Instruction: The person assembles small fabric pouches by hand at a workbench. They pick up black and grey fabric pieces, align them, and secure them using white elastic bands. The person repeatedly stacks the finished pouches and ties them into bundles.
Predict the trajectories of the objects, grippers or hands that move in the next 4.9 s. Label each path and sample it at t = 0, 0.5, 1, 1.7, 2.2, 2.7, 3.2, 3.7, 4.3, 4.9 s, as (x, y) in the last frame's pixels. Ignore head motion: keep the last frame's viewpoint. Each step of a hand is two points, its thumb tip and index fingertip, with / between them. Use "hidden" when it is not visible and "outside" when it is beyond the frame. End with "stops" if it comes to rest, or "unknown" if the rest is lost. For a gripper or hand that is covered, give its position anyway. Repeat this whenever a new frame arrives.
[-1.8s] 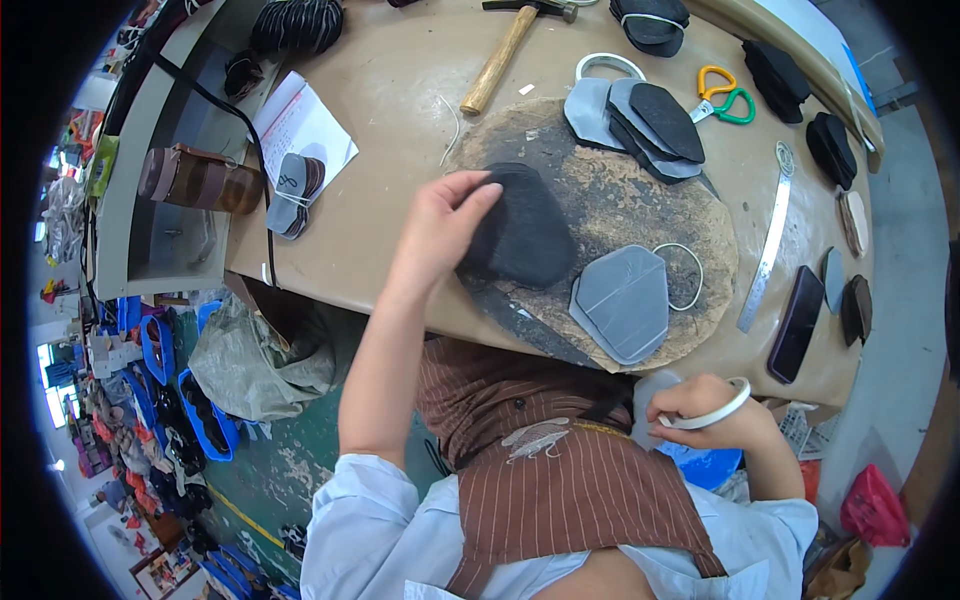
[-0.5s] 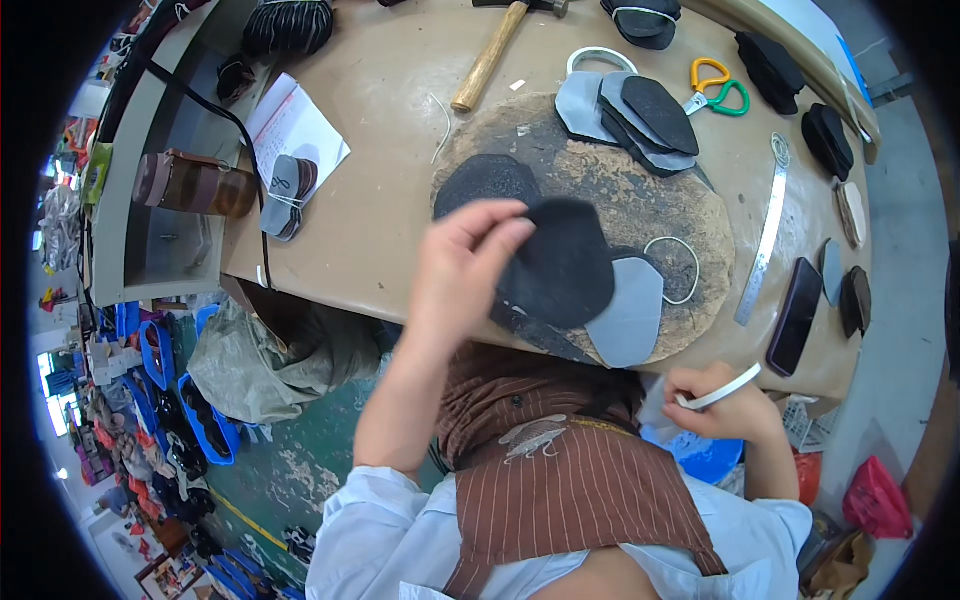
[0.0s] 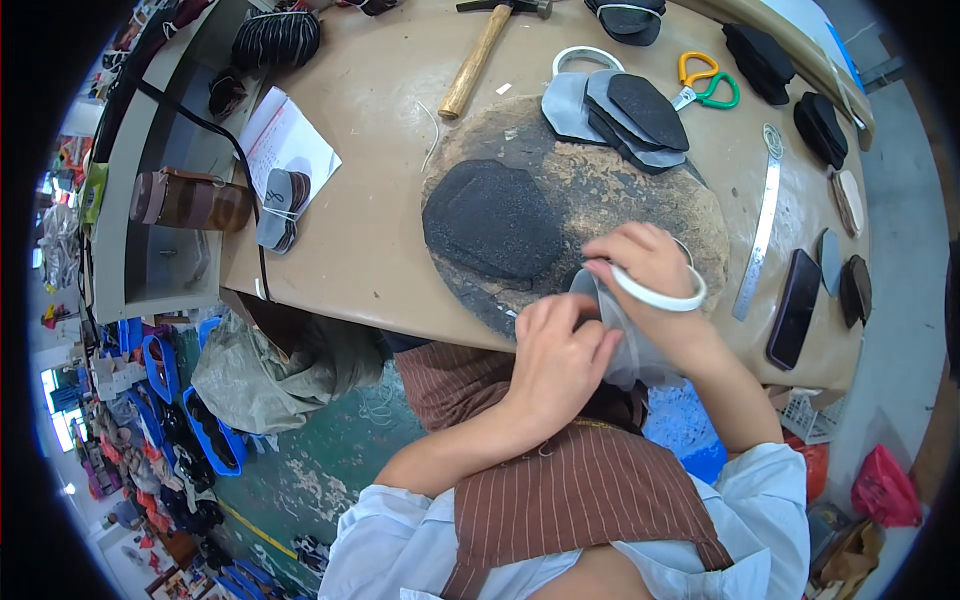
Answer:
white tape roll: (658, 286) (673, 352) (663, 342) (710, 341) (666, 342) (785, 304) (670, 162) stops
strip of white mesh pieces: (636, 352) (610, 358) (604, 354) (653, 371) (611, 350) (699, 350) (682, 315) stops
stack of black fabric pieces: (492, 222) (492, 222) (492, 222) (492, 222) (492, 222) (492, 224) (470, 224) (561, 272) (737, 203) (809, 175)
grey and black fabric pieces: (593, 300) (614, 283) (609, 272) (608, 303) (599, 267) hidden hidden hidden hidden hidden
left hand: (610, 343)/(599, 335) (592, 323)/(574, 269) (592, 302)/(607, 294) (586, 281)/(600, 285) (601, 281)/(605, 276) (465, 210)/(420, 184) (450, 216)/(420, 197) (565, 290)/(503, 196) (558, 281)/(553, 239) (504, 286)/(505, 260)
right hand: (603, 272)/(598, 254) (620, 317)/(625, 308) (611, 314)/(616, 307) (653, 322)/(657, 311) (620, 307)/(627, 303) (726, 296)/(719, 291) (487, 220)/(512, 181) (578, 321)/(569, 206) (826, 183)/(853, 157) (811, 264)/(824, 260)

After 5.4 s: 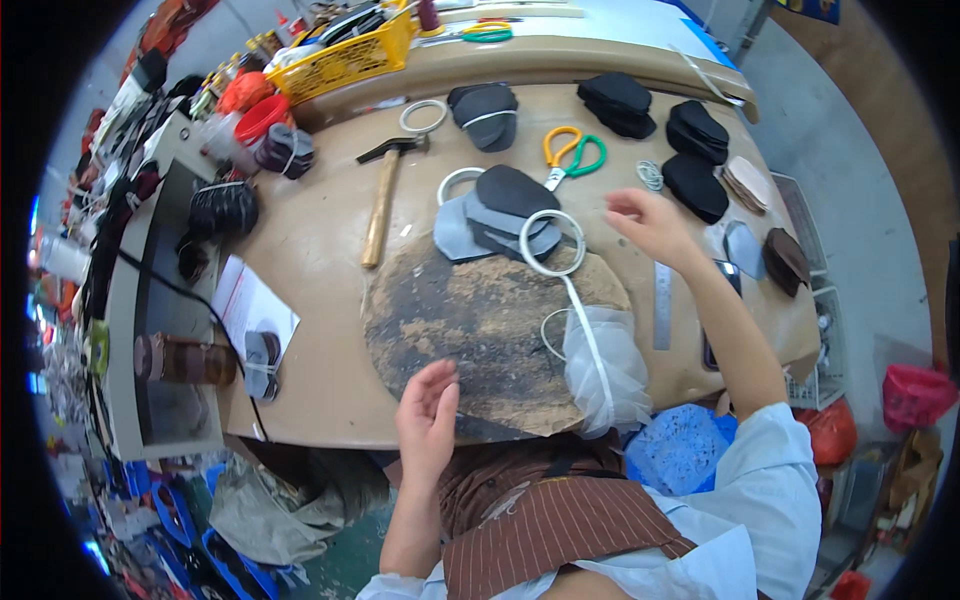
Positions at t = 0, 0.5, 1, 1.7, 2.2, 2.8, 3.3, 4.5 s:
white tape roll: (552, 243) (552, 243) (571, 277) (711, 316) (575, 313) (602, 390) (565, 405) (570, 411)
strip of white mesh pieces: (606, 369) (606, 369) (627, 373) (632, 392) (569, 396) (571, 422) (521, 427) (530, 434)
stack of black and grey fabric pieces: (499, 214) (508, 213) (472, 219) (512, 363) (409, 368) (388, 371) stops
left hand: (451, 386)/(442, 361) (502, 209)/(478, 213) (469, 218)/(440, 206) (500, 371)/(478, 336) (394, 368)/(367, 349) (536, 401)/(512, 359) (483, 384)/(483, 373) (499, 390)/(498, 373)
right hand: (610, 216)/(613, 199) (524, 217)/(537, 192) (600, 308)/(595, 293) (678, 349)/(672, 337) (535, 338)/(525, 336) (565, 380)/(550, 369) (528, 412)/(521, 412) (522, 406)/(523, 401)

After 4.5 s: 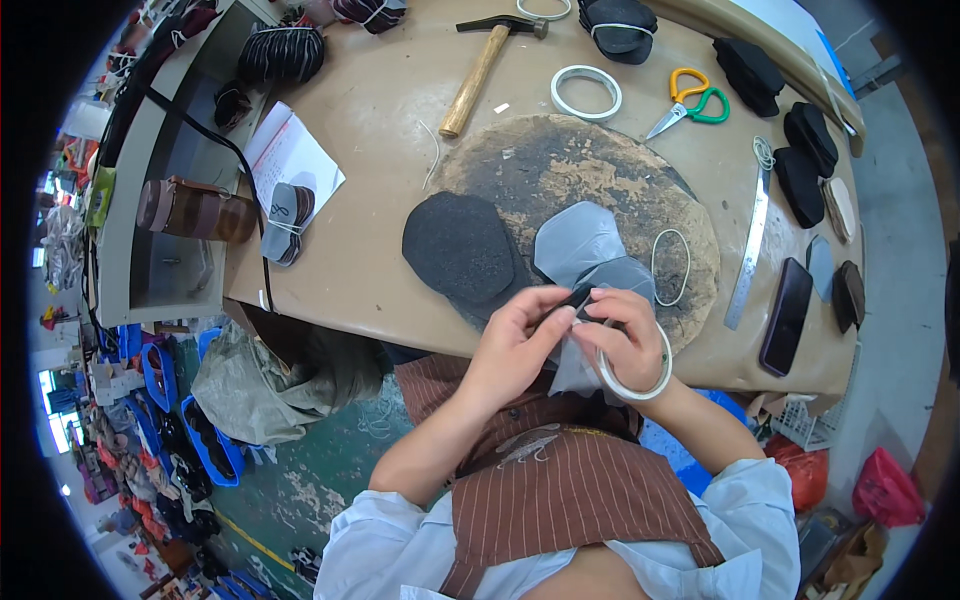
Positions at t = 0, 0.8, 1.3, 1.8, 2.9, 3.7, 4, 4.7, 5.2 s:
white tape roll: (634, 360) (656, 315) (670, 353) (737, 368) (748, 365) (649, 120) stops
strip of white mesh pieces: (576, 371) (626, 361) (598, 365) (649, 383) (650, 393) (675, 262) stops
stack of black and grey fabric pieces: (462, 250) (462, 250) (462, 250) (464, 253) (497, 236) (479, 276) (477, 295) (645, 309) (755, 215)
left hand: (560, 313)/(561, 293) (598, 329)/(587, 318) (595, 311)/(611, 318) (422, 220)/(410, 206) (474, 211)/(474, 196) (455, 278)/(421, 247) (469, 314)/(425, 277) (608, 348)/(546, 228) (545, 330)/(530, 272)
right hand: (580, 338)/(587, 333) (607, 288)/(608, 276) (608, 330)/(610, 328) (676, 379)/(675, 361) (683, 374)/(692, 369) (523, 217)/(547, 193) (476, 290)/(487, 228) (655, 350)/(648, 259) (772, 236)/(784, 212)

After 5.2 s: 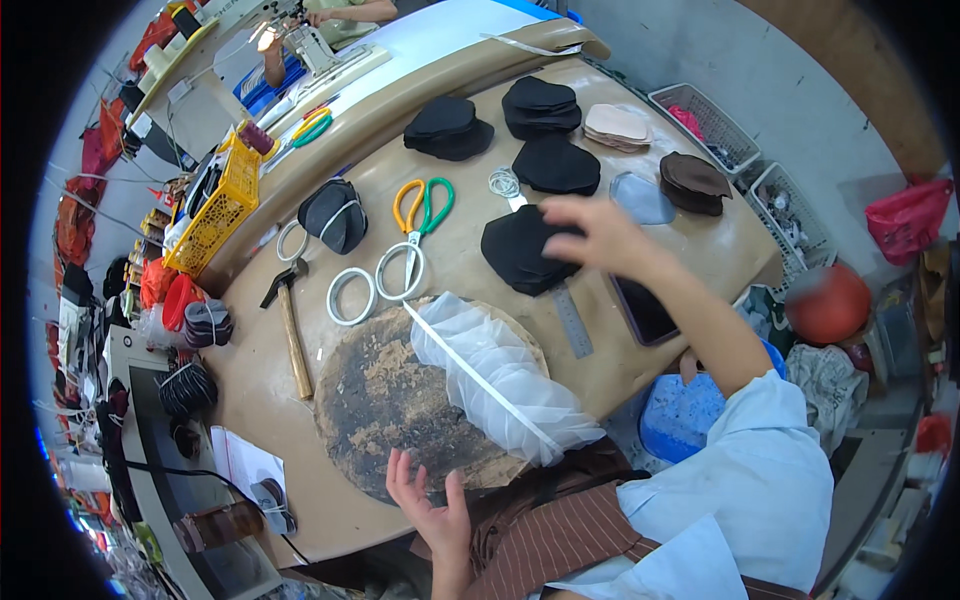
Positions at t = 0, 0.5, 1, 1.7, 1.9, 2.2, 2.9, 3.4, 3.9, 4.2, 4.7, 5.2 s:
two-sided grey and black fabric piece: (642, 198) (631, 179) (446, 418) (430, 447) (430, 463) (427, 435) (425, 431) (413, 377) (415, 324) (410, 338) (425, 444) (392, 443)
banded bundle of black fabric pieces: (333, 214) (333, 214) (333, 214) (333, 214) (333, 214) (333, 214) (333, 214) (333, 214) (349, 210) (339, 238) (367, 433) (397, 446)
white elastic band: (338, 216) (338, 216) (338, 216) (338, 216) (338, 216) (338, 216) (338, 216) (338, 216) (354, 206) (351, 242) (378, 431) (418, 445)
left hand: (452, 475)/(405, 452) (450, 476)/(408, 454) (465, 461)/(471, 441) (417, 467)/(448, 451) (418, 472)/(449, 447) (420, 464)/(393, 433) (420, 458)/(405, 427) (316, 342)/(309, 331) (342, 198)/(326, 215) (332, 225)/(329, 221) (333, 441)/(346, 417) (361, 466)/(370, 444)
right hand: (562, 244)/(555, 212) (636, 190)/(638, 187) (481, 461)/(467, 458) (566, 442)/(511, 416) (475, 430)/(443, 411) (458, 416)/(444, 418) (463, 412)/(443, 407) (460, 363)/(437, 355) (470, 327)/(450, 309) (465, 338)/(444, 318) (485, 395)/(458, 379) (475, 361)/(455, 341)

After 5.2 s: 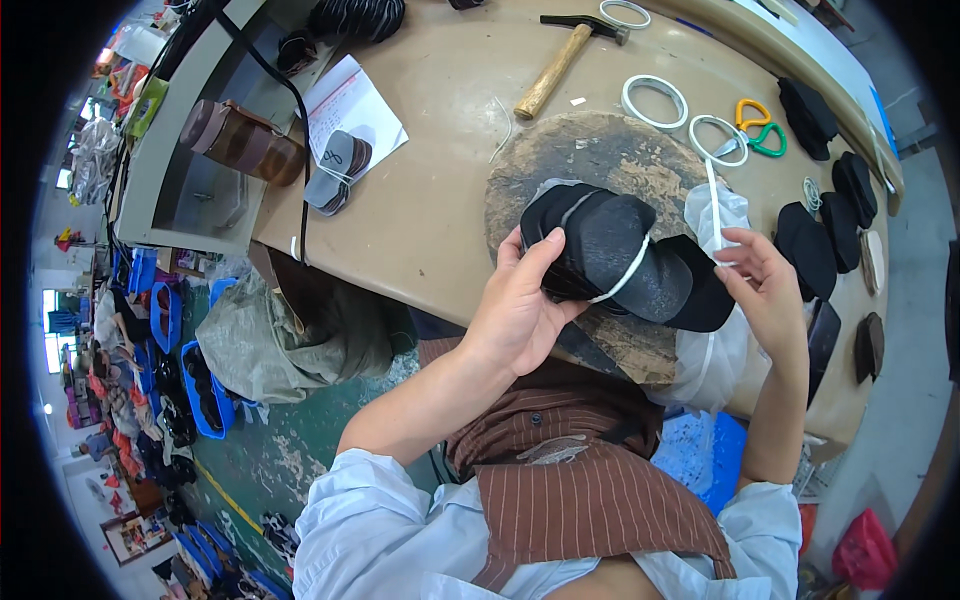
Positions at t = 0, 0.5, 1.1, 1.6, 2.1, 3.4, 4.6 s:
two-sided grey and black fabric piece: (701, 285) (701, 285) (701, 285) (701, 285) (701, 285) (694, 277) (809, 240)
black fabric piece: hidden hidden (657, 300) (679, 307) (711, 328) (605, 361) (644, 269)
white elastic band: (629, 271) (633, 283) (635, 282) (647, 287) (644, 281) (640, 285) hidden
left hand: (551, 226)/(560, 218) (544, 257)/(535, 215) (589, 326)/(613, 230) (588, 324)/(616, 237) (606, 326)/(610, 230) (586, 356)/(599, 341) (607, 336)/(634, 294)
right hand: (724, 268)/(726, 238) (663, 277)/(671, 281) (699, 272)/(678, 273) (721, 314)/(712, 319) (768, 324)/(749, 305) (718, 272)/(724, 252) (824, 241)/(832, 227)

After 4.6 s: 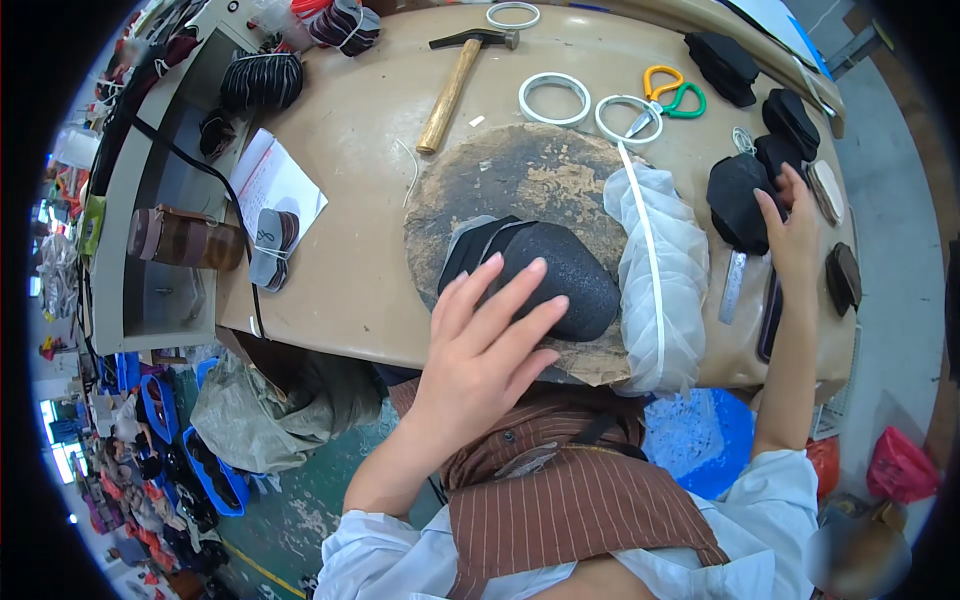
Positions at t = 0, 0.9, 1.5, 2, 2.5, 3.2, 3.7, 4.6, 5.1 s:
banded bundle of black fabric pieces: (522, 279) (522, 279) (501, 278) (497, 278) (503, 268) (509, 343) (514, 336) (551, 357) (540, 355)
black fabric piece: (561, 280) (551, 271) (548, 266) hidden hidden hidden hidden hidden hidden
white elastic band: hidden hidden (586, 330) (550, 282) (579, 259) (588, 311) (582, 298) (588, 305) (632, 307)
left hand: (542, 353)/(553, 310) (519, 310)/(530, 283) (547, 346)/(563, 296) (544, 328)/(557, 273) (496, 260)/(471, 239) (529, 392)/(491, 330) (525, 374)/(494, 273) (548, 387)/(546, 348) (532, 393)/(515, 348)
right hand: (761, 190)/(766, 172) (590, 318)/(572, 302) (617, 344)/(627, 319) (502, 250)/(539, 231) (581, 298)/(565, 219) (577, 348)/(557, 271) (580, 338)/(555, 260) (607, 334)/(621, 317) (642, 334)/(633, 322)

